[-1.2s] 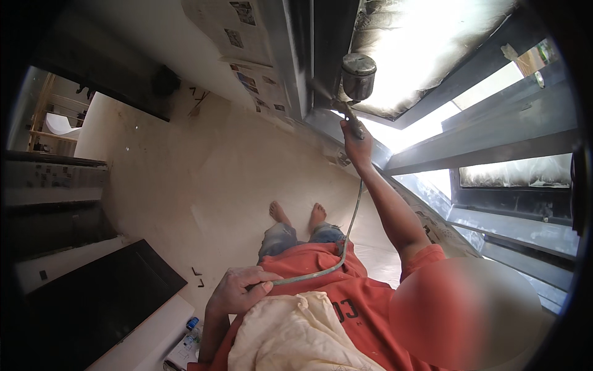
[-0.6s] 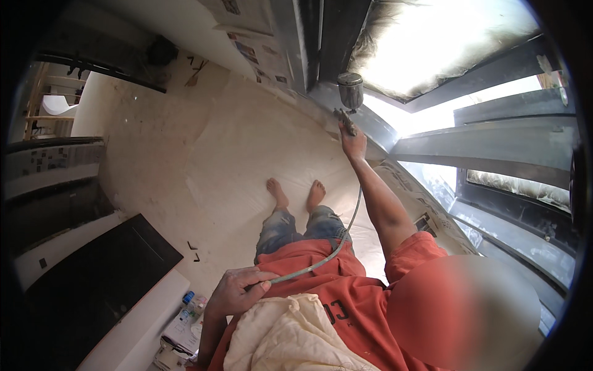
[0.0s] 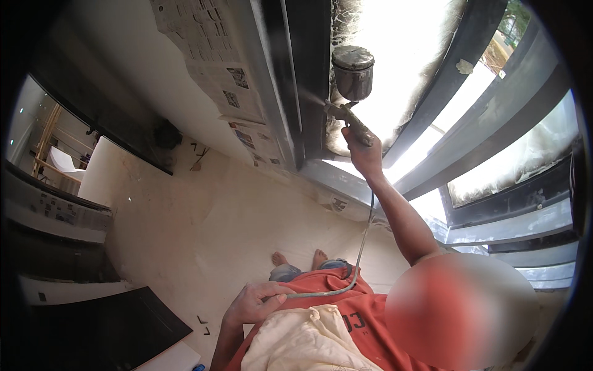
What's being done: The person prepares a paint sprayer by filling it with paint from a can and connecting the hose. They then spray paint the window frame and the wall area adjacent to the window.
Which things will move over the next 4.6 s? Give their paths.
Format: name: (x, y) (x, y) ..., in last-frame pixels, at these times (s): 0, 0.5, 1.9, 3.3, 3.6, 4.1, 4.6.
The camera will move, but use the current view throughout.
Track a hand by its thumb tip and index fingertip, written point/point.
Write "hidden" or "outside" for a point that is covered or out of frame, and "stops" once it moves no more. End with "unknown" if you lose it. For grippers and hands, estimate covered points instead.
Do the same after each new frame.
metal spray gun with paint cup: (350, 100) hidden hidden (333, 166) (331, 179) (338, 154) (375, 119)
gray-green air hose: (358, 269) (413, 228) (462, 138) (334, 286) (333, 284) (343, 278) (315, 268)
left hand: (283, 298)/(292, 293) (278, 284)/(288, 278) (246, 272)/(254, 260) (269, 319)/(275, 315) (273, 318)/(279, 313) (279, 305)/(286, 302) (266, 289)/(273, 288)
right hand: (345, 129)/(348, 127) outside unknown

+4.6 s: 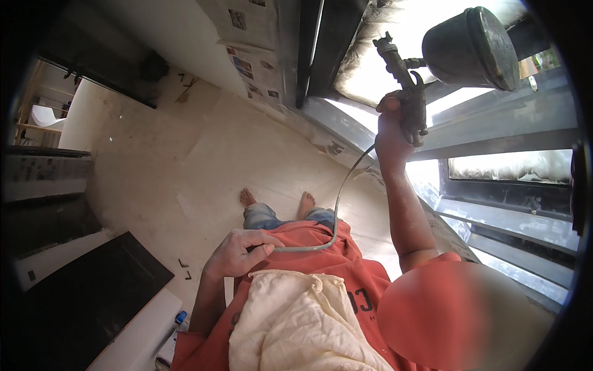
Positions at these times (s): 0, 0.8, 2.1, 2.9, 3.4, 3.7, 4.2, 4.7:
metal spray gun with paint cup: (426, 70) (305, 134) hidden hidden hidden hidden (355, 54) (312, 122)
gray-green air hose: (335, 227) (225, 214) (178, 225) hidden hidden (133, 292) (199, 252) (217, 232)
left hand: (270, 247)/(277, 245) (166, 213)/(173, 215) (156, 180)/(167, 180) (154, 148)/(167, 142) (137, 166)/(150, 165) (143, 188)/(156, 187) (144, 212)/(152, 216) (146, 215)/(155, 217)
right hand: (383, 98)/(385, 93) (289, 143)/(294, 149) unknown

